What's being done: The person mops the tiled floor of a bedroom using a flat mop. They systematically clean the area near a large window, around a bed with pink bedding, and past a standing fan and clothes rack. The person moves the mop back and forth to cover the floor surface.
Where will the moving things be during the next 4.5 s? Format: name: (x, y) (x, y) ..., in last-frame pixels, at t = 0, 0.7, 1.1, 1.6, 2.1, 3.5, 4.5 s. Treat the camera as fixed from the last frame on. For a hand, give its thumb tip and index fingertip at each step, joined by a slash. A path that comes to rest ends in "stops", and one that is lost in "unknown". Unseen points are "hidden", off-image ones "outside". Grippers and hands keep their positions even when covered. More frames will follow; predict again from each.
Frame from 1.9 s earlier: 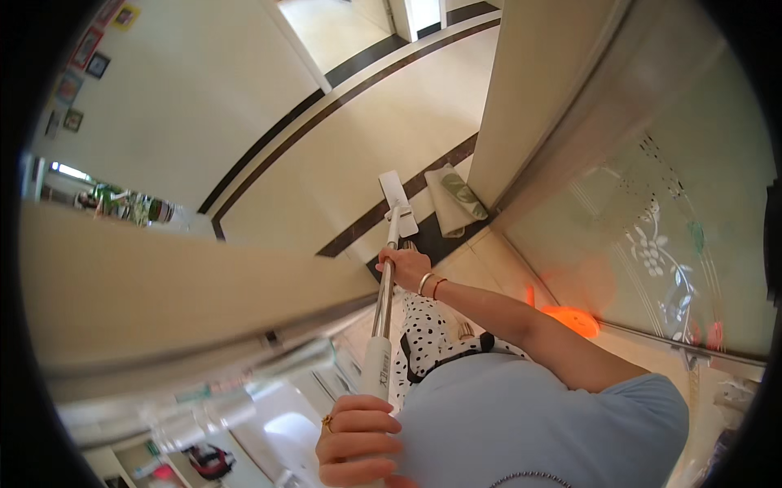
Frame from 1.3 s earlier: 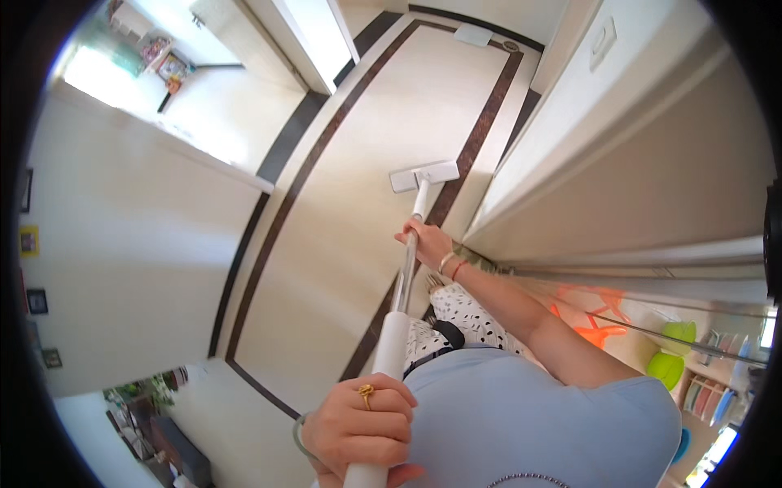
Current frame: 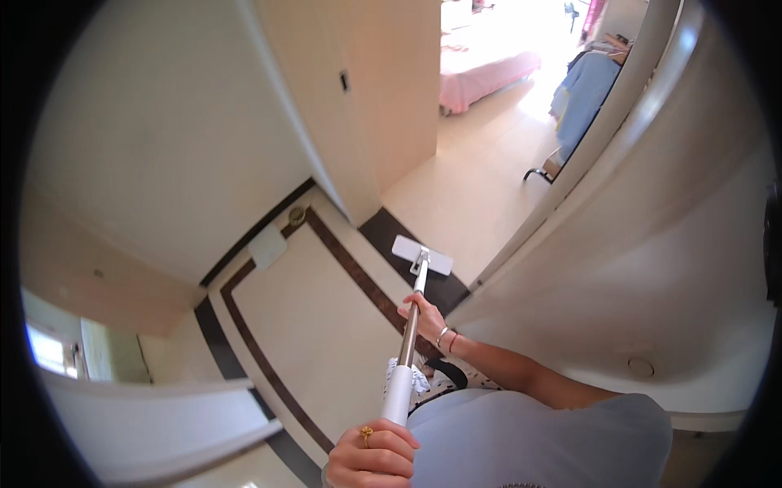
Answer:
white flat mop: (413, 327) (463, 151) (495, 98) (514, 62) (525, 49) (555, 49) (545, 9)
left hand: outside/(410, 486) (428, 114)/(433, 100) (493, 54)/(496, 48) (520, 32)/(524, 26) (532, 23)/(531, 18) (472, 82)/(470, 85) outside
right hand: (400, 309)/(408, 304) (459, 182)/(464, 184) (480, 132)/(486, 136) (502, 92)/(508, 93) (518, 76)/(521, 76) (559, 46)/(558, 48) (544, 21)/(545, 21)

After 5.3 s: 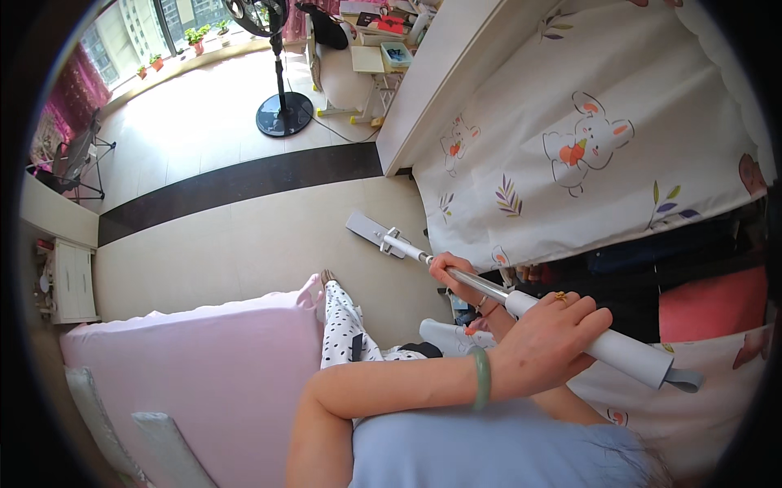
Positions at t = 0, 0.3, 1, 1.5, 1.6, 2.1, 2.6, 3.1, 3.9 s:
white flat mop: (464, 277) (389, 167) (234, 48) (166, 55) (157, 59) (146, 50) (202, 12) (218, 7) outside
left hand: (580, 358)/(599, 329) (528, 196)/(526, 144) (255, 3)/outside (143, 19)/(139, 23) (130, 27)/(126, 31) (122, 32)/(117, 32) outside outside outside
right hand: (430, 271)/(438, 274) (372, 194)/(382, 197) (239, 80)/(244, 84) (180, 93)/(186, 90) (173, 93)/(179, 93) (155, 77)/(159, 77) (214, 36)/(217, 37) (223, 32)/(226, 32) (232, 9)/(233, 11)

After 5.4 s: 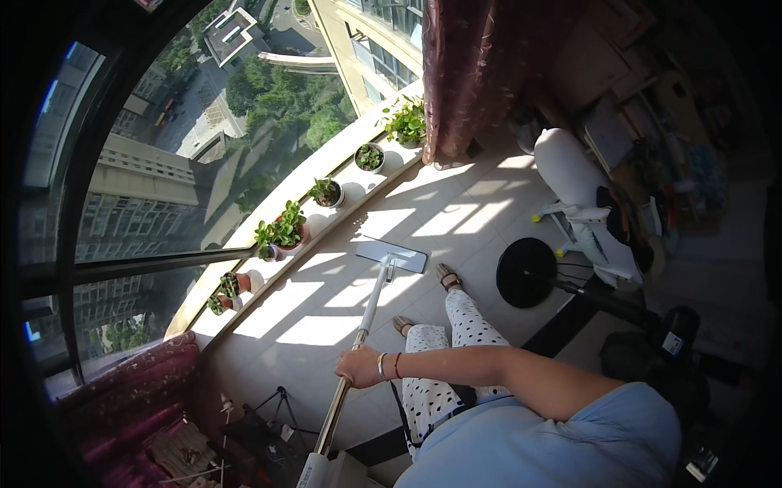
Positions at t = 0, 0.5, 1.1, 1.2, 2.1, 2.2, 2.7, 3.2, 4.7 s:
white flat mop: (352, 360) (442, 264) (324, 394) (319, 406) (513, 267) (504, 281) (377, 389) (428, 314) (457, 285)
left hand: outside (429, 399)/(419, 402) outside outside (495, 365)/(490, 371) (484, 382)/(478, 388) outside (425, 486)/(404, 486) (391, 406)/(400, 414)
right hand: (347, 382)/(353, 378) (438, 257)/(443, 258) (327, 398)/(332, 396) (324, 410)/(328, 408) (495, 258)/(500, 257) (487, 266)/(493, 266) (361, 397)/(370, 388) (421, 307)/(429, 306) (453, 278)/(454, 275)

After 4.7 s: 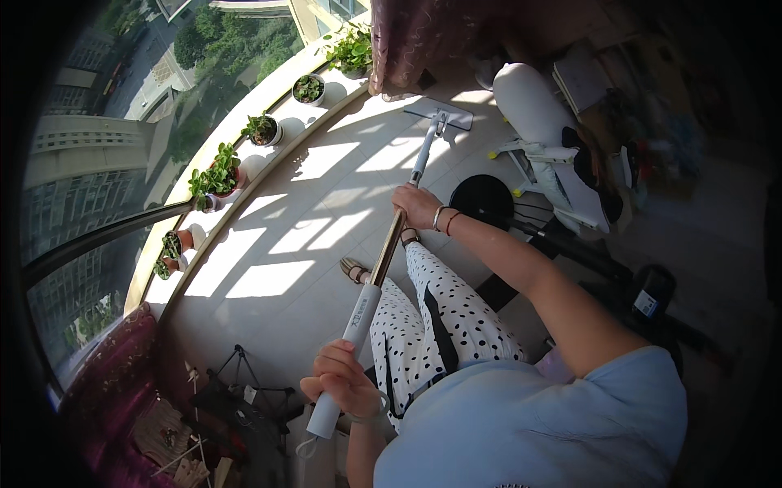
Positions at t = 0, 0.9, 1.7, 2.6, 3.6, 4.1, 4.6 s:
white flat mop: (400, 220) (285, 370) (442, 188) (258, 387) (362, 296) (292, 375) (432, 218)
left hand: (324, 376)/(338, 383) outside (449, 312)/(435, 324) outside (318, 463)/(318, 469) outside (400, 386)/(394, 388)
right hand: (398, 213)/(400, 210) (281, 370)/(289, 364) (433, 168)/(440, 168) (272, 386)/(275, 380) (360, 273)/(367, 273) (292, 374)/(302, 368) (414, 206)/(423, 206)

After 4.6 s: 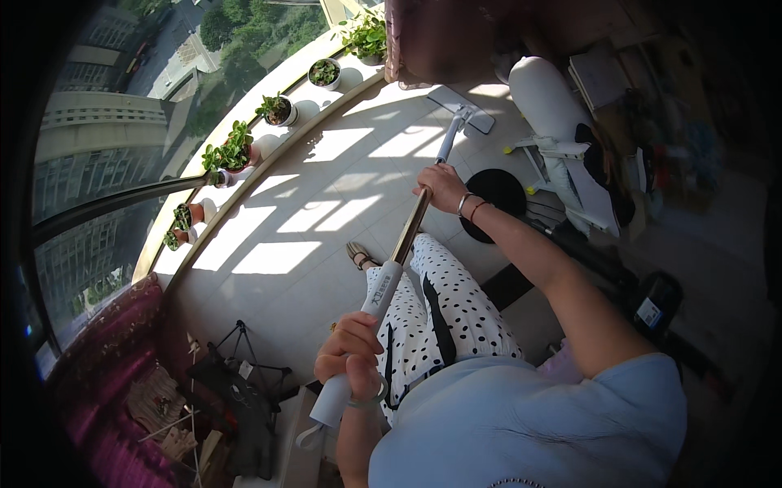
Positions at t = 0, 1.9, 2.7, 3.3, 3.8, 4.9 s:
white flat mop: (424, 199) (428, 259) (246, 383) (302, 403) (346, 281) (197, 358)
left hand: (357, 359)/(355, 363) (434, 390)/(413, 399) outside outside (341, 402)/(334, 410) (202, 456)/(213, 459)
right hand: (414, 190)/(425, 191) (435, 223)/(436, 210) (259, 363)/(267, 358) (323, 381)/(331, 377) (368, 228)/(378, 230) (230, 332)/(235, 326)

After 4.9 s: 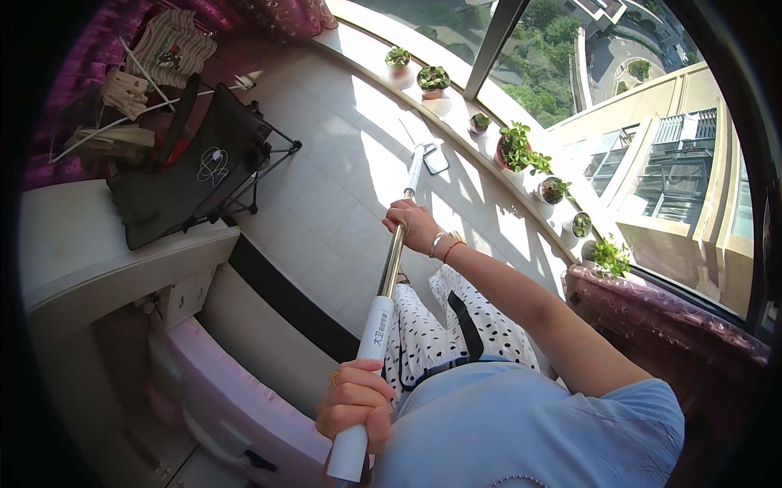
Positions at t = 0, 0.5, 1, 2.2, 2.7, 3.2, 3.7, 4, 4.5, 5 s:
white flat mop: (400, 234) (400, 167) (345, 89) (233, 27) (210, 31) (201, 46) (209, 79) (230, 111) (247, 98) (234, 66)
left hand: (393, 410)/(378, 412) (445, 286)/(437, 305) (362, 106)/(342, 111) (216, 11)/(209, 14) (199, 21)/(194, 24) (172, 43)/(173, 48) (144, 85)/(154, 88) (161, 148)/(170, 148) (116, 151)/(122, 158) (191, 71)/(194, 75)
right hand: (386, 224)/(394, 227) (385, 173)/(389, 171) (348, 114)/(355, 114) (248, 52)/(250, 49) (221, 44)/(220, 41) (221, 60)/(223, 56) (242, 105)/(243, 103) (264, 141)/(265, 139) (296, 144)/(301, 139) (263, 90)/(267, 86)

